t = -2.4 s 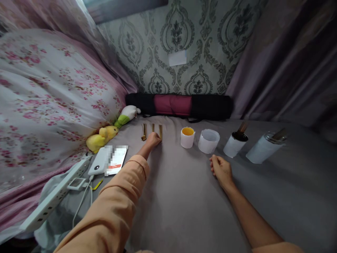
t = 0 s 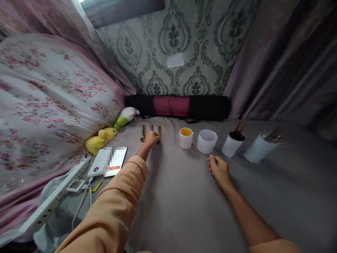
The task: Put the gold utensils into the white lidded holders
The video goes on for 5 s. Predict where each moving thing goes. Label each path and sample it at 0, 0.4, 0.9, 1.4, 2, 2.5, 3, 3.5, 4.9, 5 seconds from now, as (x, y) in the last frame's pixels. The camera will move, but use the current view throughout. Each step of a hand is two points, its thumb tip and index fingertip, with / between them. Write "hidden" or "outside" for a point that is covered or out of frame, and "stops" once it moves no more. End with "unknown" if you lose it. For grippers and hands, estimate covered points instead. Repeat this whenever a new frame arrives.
long gold spoon: hidden (160, 134) (162, 134) (164, 136) (170, 140) (173, 142) (179, 138) (199, 140) (208, 153) (208, 153)
left hand: (159, 138)/(159, 137) (162, 136)/(162, 137) (164, 139)/(165, 138) (167, 143)/(168, 141) (177, 150)/(177, 149) (180, 153)/(181, 150) (184, 157)/(186, 153) (193, 161)/(198, 155) (197, 168)/(202, 167) (197, 169)/(201, 166)

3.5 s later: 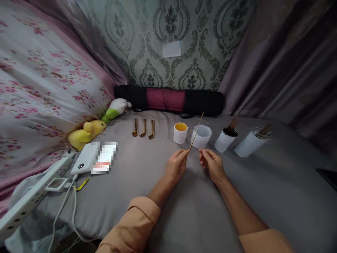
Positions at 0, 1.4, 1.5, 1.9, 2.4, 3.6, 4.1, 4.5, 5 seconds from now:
long gold spoon: (195, 135) (202, 148) (203, 149) (203, 149) (203, 149) (203, 151) (205, 152) (206, 153) (207, 154)
left hand: (188, 156)/(192, 151) (191, 164)/(196, 162) (191, 164)/(195, 161) (192, 160)/(194, 162) (190, 163)/(194, 162) (192, 164)/(195, 164) stops
right hand: (204, 151)/(199, 151) (202, 151)/(198, 152) (202, 152)/(198, 152) (202, 152)/(198, 152) (202, 153)/(198, 153) (203, 153)/(198, 152) (210, 150)/(204, 149) (218, 146)/(212, 145) (228, 141)/(223, 142)

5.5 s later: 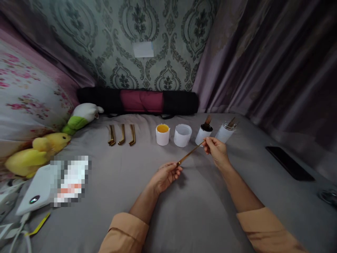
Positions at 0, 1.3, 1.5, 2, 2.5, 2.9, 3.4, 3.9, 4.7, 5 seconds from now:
long gold spoon: (192, 151) (233, 117) (230, 113) (219, 117) (214, 121) (212, 123) (211, 123) (211, 124) hidden hidden
right hand: (207, 138)/(204, 140) (264, 100)/(258, 103) (255, 96)/(249, 99) (231, 104)/(227, 105) (220, 111)/(218, 112) (216, 116)/(214, 118) (215, 117)/(212, 120) (214, 118)/(212, 120) (215, 121)/(212, 121) (217, 122)/(214, 122)

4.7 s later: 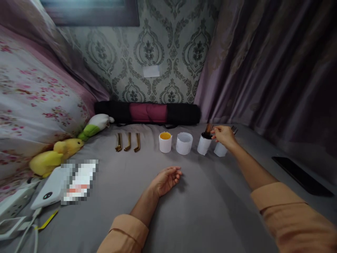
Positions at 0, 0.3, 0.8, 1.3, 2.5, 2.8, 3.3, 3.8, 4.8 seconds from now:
left hand: (177, 168)/(180, 168) (176, 169)/(179, 168) (175, 169)/(178, 168) (175, 169)/(178, 168) (172, 165)/(174, 165) (166, 162)/(167, 162) (150, 154)/(149, 154) (136, 148)/(136, 148) (138, 148)/(137, 148)
right hand: (214, 129)/(211, 129) (215, 129)/(213, 130) (214, 132)/(211, 136) (201, 144)/(199, 147) (192, 156)/(191, 162) stops

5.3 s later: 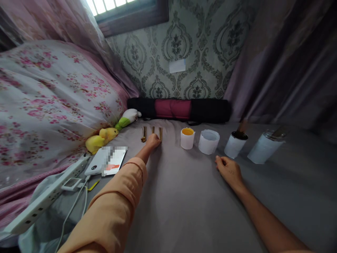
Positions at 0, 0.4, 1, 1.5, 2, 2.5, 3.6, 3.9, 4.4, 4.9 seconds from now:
long gold spoon: hidden hidden hidden hidden hidden (161, 134) (165, 136) (168, 137) (171, 140) (175, 142)

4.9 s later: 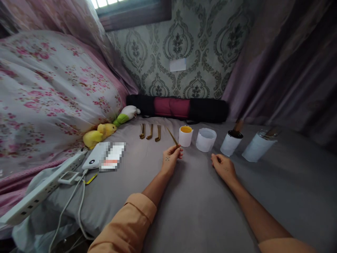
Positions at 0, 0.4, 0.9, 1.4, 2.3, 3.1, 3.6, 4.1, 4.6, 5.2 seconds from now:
long gold spoon: (174, 138) (177, 132) (189, 135) (204, 142) (208, 152) (211, 153) (212, 153) stops
left hand: (181, 148)/(181, 145) (185, 152)/(186, 148) (188, 156)/(192, 152) (192, 161)/(198, 158) (192, 167)/(198, 165) (197, 167)/(200, 165) (197, 170)/(200, 167) (197, 170)/(200, 168) (196, 170)/(199, 168) (196, 169)/(197, 166)
right hand: (213, 155)/(211, 161) (213, 155)/(211, 160) (211, 156)/(209, 159) (206, 156)/(203, 155) (204, 154)/(202, 154) (209, 153)/(206, 154) (209, 154)/(207, 154) (219, 148)/(214, 148) (228, 140)/(224, 143) (230, 141)/(228, 145)

